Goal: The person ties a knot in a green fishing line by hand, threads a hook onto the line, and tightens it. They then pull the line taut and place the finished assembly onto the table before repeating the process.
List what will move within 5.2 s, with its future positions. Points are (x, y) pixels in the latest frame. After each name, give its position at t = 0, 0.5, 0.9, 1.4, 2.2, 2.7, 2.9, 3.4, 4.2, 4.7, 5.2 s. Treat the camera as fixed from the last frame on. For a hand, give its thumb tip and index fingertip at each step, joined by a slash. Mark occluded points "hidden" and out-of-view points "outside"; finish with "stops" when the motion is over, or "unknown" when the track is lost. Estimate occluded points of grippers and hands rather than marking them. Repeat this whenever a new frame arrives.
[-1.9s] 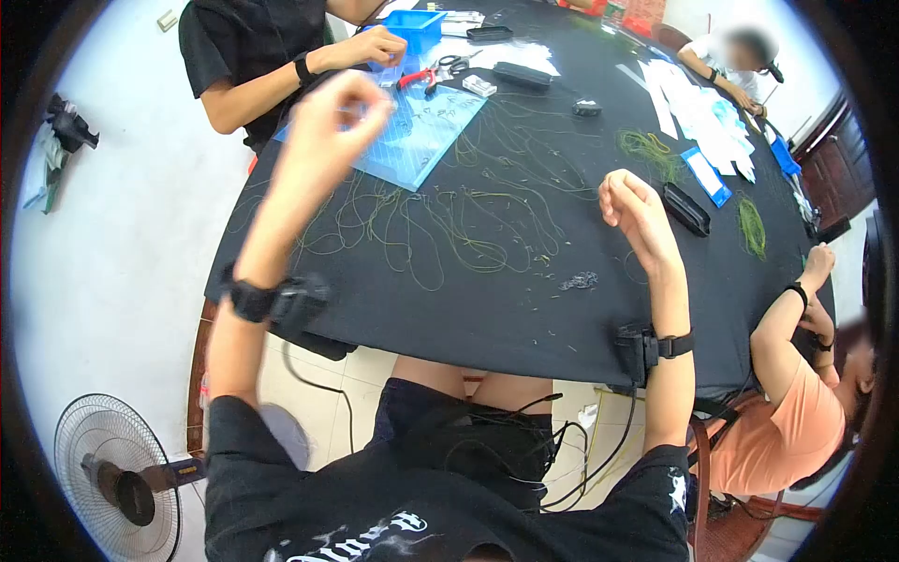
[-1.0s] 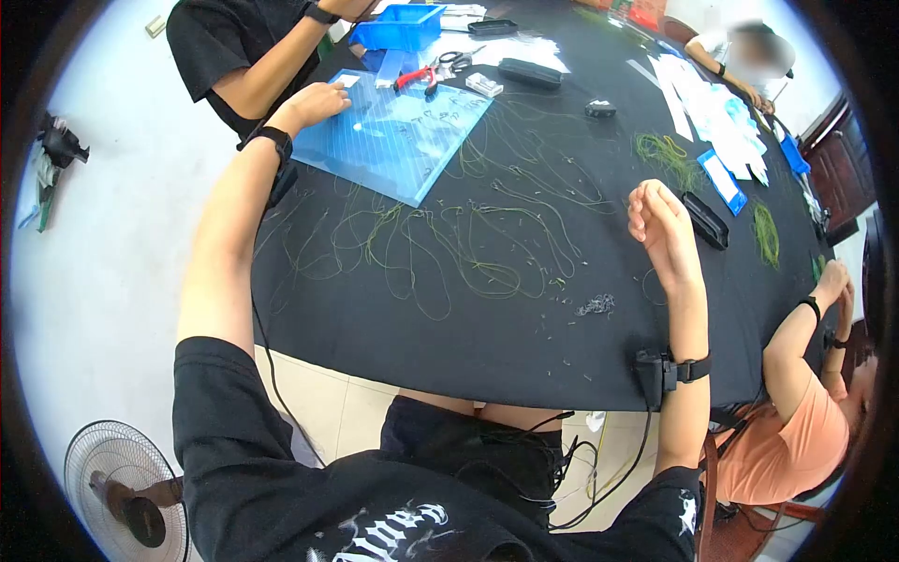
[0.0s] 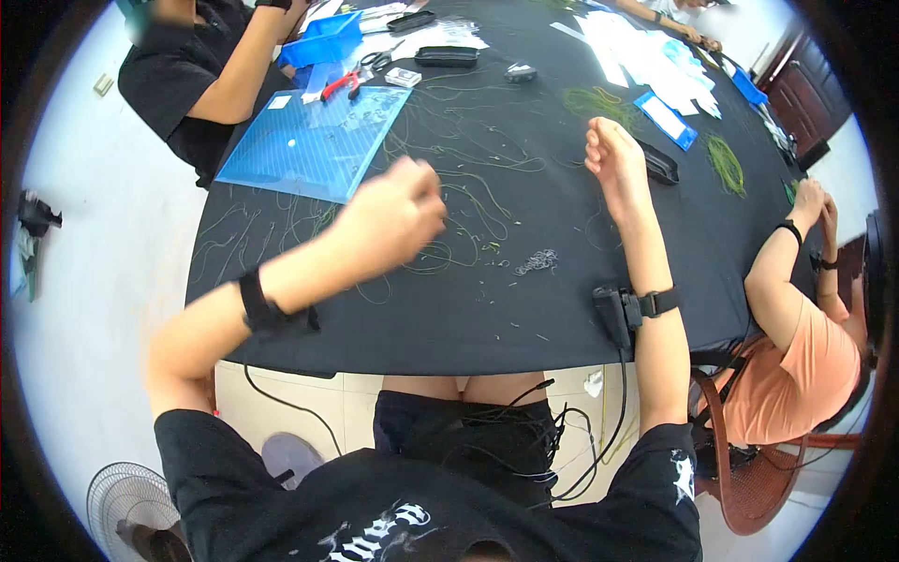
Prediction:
green fishing line: (584, 152) (599, 162) (574, 164) (568, 159) (610, 153) (593, 164) (576, 157) (581, 155) (555, 156) (571, 157) (558, 170)
left hand: (431, 225)/(437, 210) (495, 129)/(508, 112) (511, 73)/(506, 61) (500, 61)/(497, 59) (575, 156)/(573, 150) (551, 212)/(550, 208) (545, 208)/(542, 205) (493, 180)/(498, 178) (483, 190)/(484, 182) (481, 185)/(479, 179) (516, 231)/(518, 224)
right hand: (601, 122)/(590, 125) (616, 133)/(607, 133) (584, 138)/(575, 144) (579, 138)/(568, 145) (634, 130)/(625, 130) (616, 124)/(606, 127) (593, 120)/(581, 124) (503, 187)/(507, 192) (510, 183)/(510, 209) (501, 185)/(500, 177) (586, 122)/(584, 123)

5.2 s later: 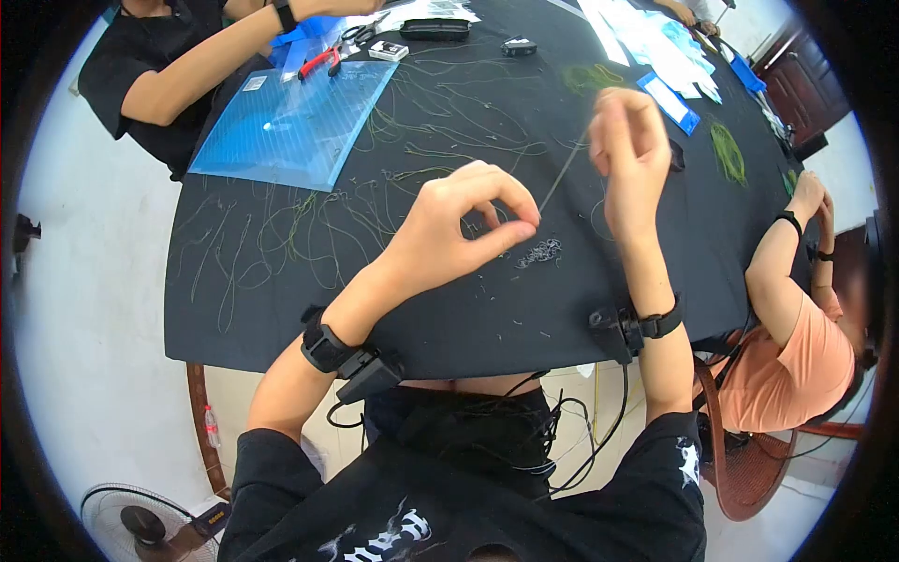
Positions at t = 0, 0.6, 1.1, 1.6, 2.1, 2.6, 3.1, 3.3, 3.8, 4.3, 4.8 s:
green fishing line: (573, 157) (586, 222) (592, 218) (562, 240) (561, 251) (563, 252) (556, 255) stops
small metal fishing hook: hidden hidden hidden (514, 167) (524, 192) (523, 181) (508, 176) (506, 175) stops
left hand: (524, 226)/(527, 218) (497, 243)/(526, 241) (524, 247)/(569, 225) (495, 175)/(504, 171) (506, 198)/(524, 202) (464, 147)/(467, 99) (497, 166)/(512, 186) (494, 167)/(507, 184) (505, 179)/(505, 179) (496, 173)/(512, 181) (497, 172)/(503, 181)
right hand: (604, 105)/(600, 106) (672, 107)/(669, 106) (660, 101)/(659, 106) (528, 172)/(528, 172) (524, 185)/(521, 187) (531, 175)/(527, 174) (516, 182)/(520, 171) stops

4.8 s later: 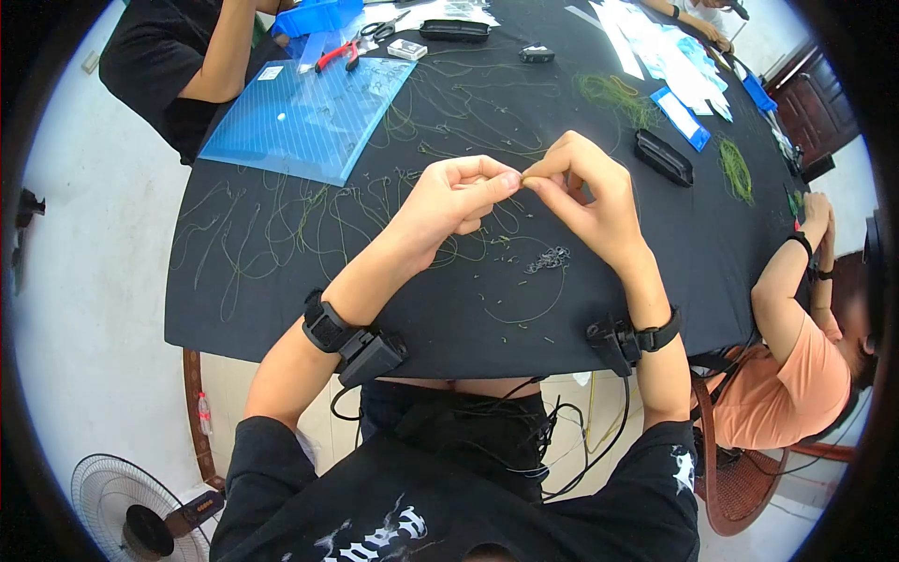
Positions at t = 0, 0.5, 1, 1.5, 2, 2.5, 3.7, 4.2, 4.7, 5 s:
green fishing line: (565, 261) (560, 263) (560, 264) (508, 208) (564, 165) (576, 192) (548, 209) (538, 201) stops
small metal fishing hook: (521, 176) (523, 175) (522, 179) hidden hidden hidden (540, 208) (535, 202) stops
left hand: (515, 177)/(519, 186) (514, 174)/(512, 178) (511, 180)/(506, 180) (505, 164)/(500, 164) (495, 155)/(490, 159) (504, 169)/(499, 167) (523, 210)/(521, 210) (517, 207)/(515, 206) stops
right hand: (533, 183)/(541, 176) (537, 179)/(539, 178) (543, 172)/(537, 168) (518, 230)/(502, 245) (668, 138)/(677, 121) (632, 121)/(609, 97) unknown

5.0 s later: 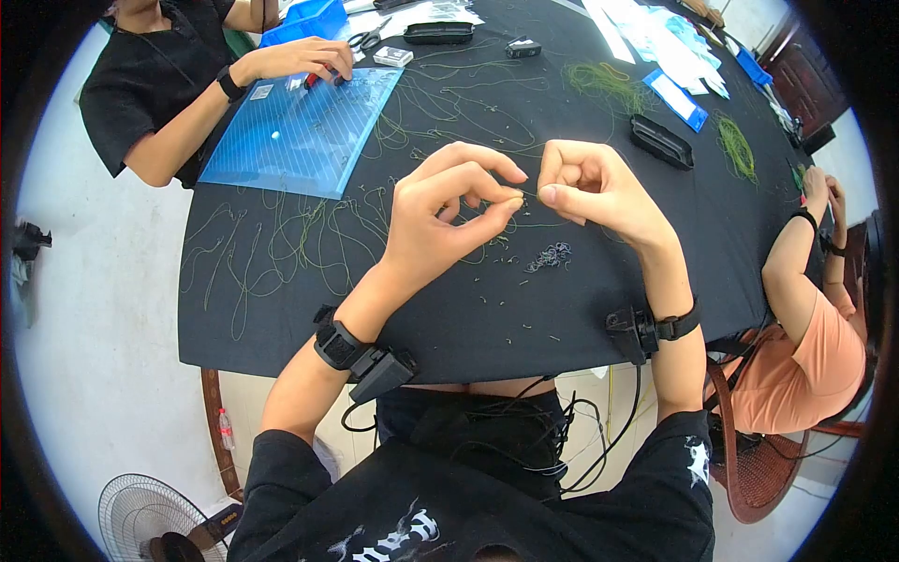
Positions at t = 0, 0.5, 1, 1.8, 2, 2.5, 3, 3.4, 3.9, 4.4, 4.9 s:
green fishing line: (532, 197) (529, 198) (500, 186) (513, 188) (525, 186) (500, 191) (518, 183) (521, 189) (501, 191) (521, 188) (502, 188)
small metal fishing hook: (525, 198) (526, 198) (525, 196) (523, 191) (522, 190) hidden hidden hidden hidden hidden (502, 174)
left hand: (510, 204)/(504, 205) (512, 206)/(509, 205) (485, 176)/(485, 171) (495, 184)/(497, 181) (507, 198)/(506, 193) (489, 179)/(492, 176) (502, 188)/(499, 186) (508, 197)/(501, 193) (490, 177)/(484, 179) (509, 198)/(500, 196) (492, 176)/(486, 179)
right hand: (543, 193)/(552, 199) (538, 193)/(544, 199) (502, 213)/(512, 218) (523, 205)/(525, 208) (533, 173)/(536, 182) (501, 214)/(508, 219) (524, 186)/(519, 185) (511, 184)/(515, 191) (503, 211)/(503, 214) (512, 175)/(517, 191) (507, 207)/(504, 213)

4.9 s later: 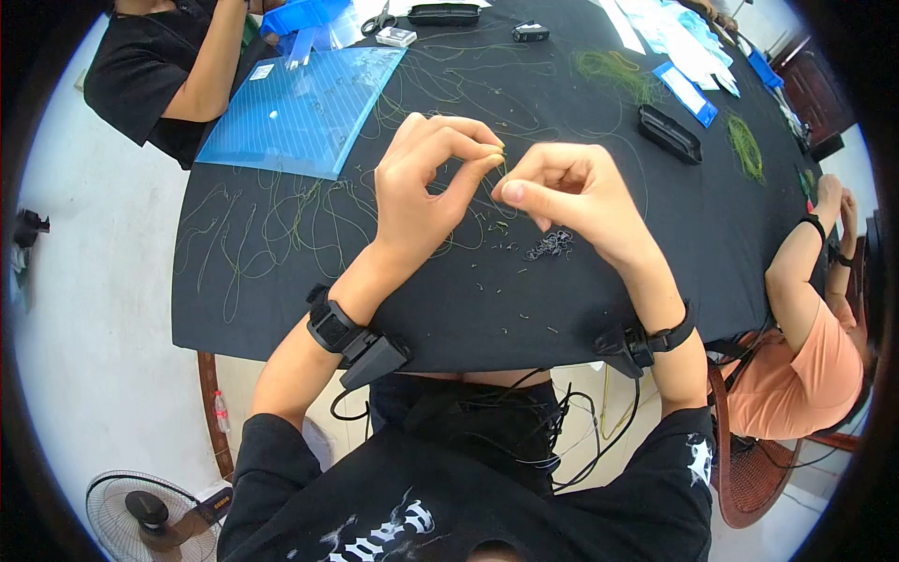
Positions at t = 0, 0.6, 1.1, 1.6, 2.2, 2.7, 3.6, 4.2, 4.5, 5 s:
green fishing line: (503, 171) (512, 167) (505, 168) (527, 167) (500, 164) (523, 167) (501, 167) (499, 160) (505, 166) (497, 165)
small metal fishing hook: (503, 157) hidden hidden (527, 177) (500, 153) (523, 174) (501, 155) (499, 152) (507, 164) (497, 157)
left hand: (492, 159)/(486, 162) (501, 169)/(495, 172) (495, 162)/(487, 165) (511, 182)/(501, 180) (485, 153)/(482, 157) (509, 178)/(496, 177) (490, 152)/(482, 158) (488, 147)/(481, 147) (493, 157)/(485, 160) (482, 154)/(477, 156)
right hand: (507, 191)/(503, 197) (506, 176)/(504, 189) (516, 184)/(511, 187) (529, 140)/(529, 157) (504, 181)/(506, 185) (525, 147)/(523, 159) (508, 177)/(503, 187) (508, 167)/(496, 193) (494, 186)/(483, 210) (499, 198)/(490, 203)

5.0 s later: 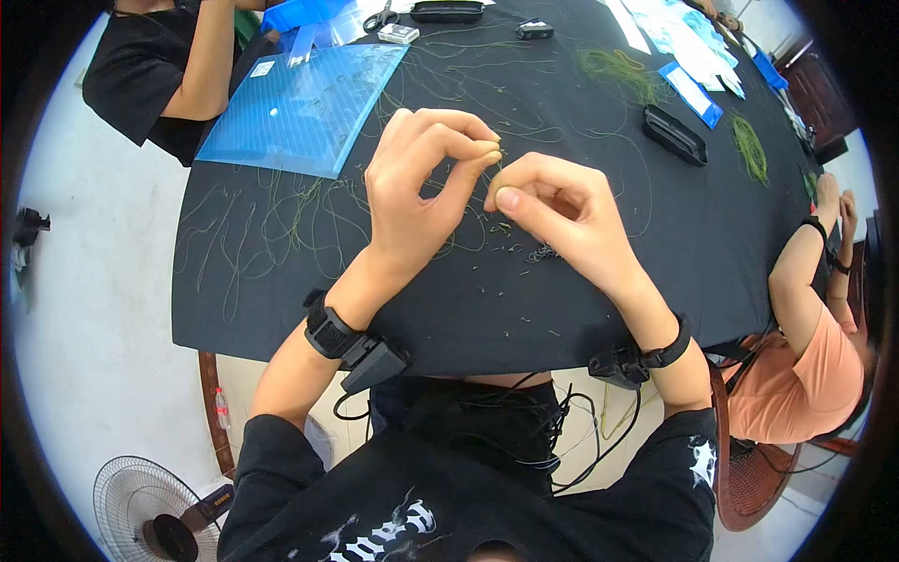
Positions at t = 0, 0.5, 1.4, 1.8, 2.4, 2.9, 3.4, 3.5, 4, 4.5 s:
green fishing line: (500, 166) (524, 173) (514, 171) (506, 163) (468, 153) (532, 144) (505, 179) (503, 175) (504, 166) (515, 158)
small metal fishing hook: (500, 157) (506, 165) (516, 179) (504, 169) (419, 109) (453, 127) (491, 150) (489, 143) (504, 151) (515, 155)
left hand: (485, 154)/(479, 157) (506, 174)/(498, 175) (505, 169)/(498, 169) (500, 155)/(502, 154) (401, 87)/(429, 101) (517, 178)/(519, 182) (482, 144)/(486, 144) (482, 138)/(483, 137) (496, 153)/(493, 149) (507, 167)/(500, 155)
right hand: (502, 200)/(493, 205) (543, 158)/(532, 174) (498, 181)/(504, 197) (505, 176)/(511, 192) (510, 168)/(494, 179) (549, 125)/(541, 125) (562, 115)/(550, 91) (565, 113)/(551, 97) (513, 159)/(503, 159) (521, 158)/(515, 156)

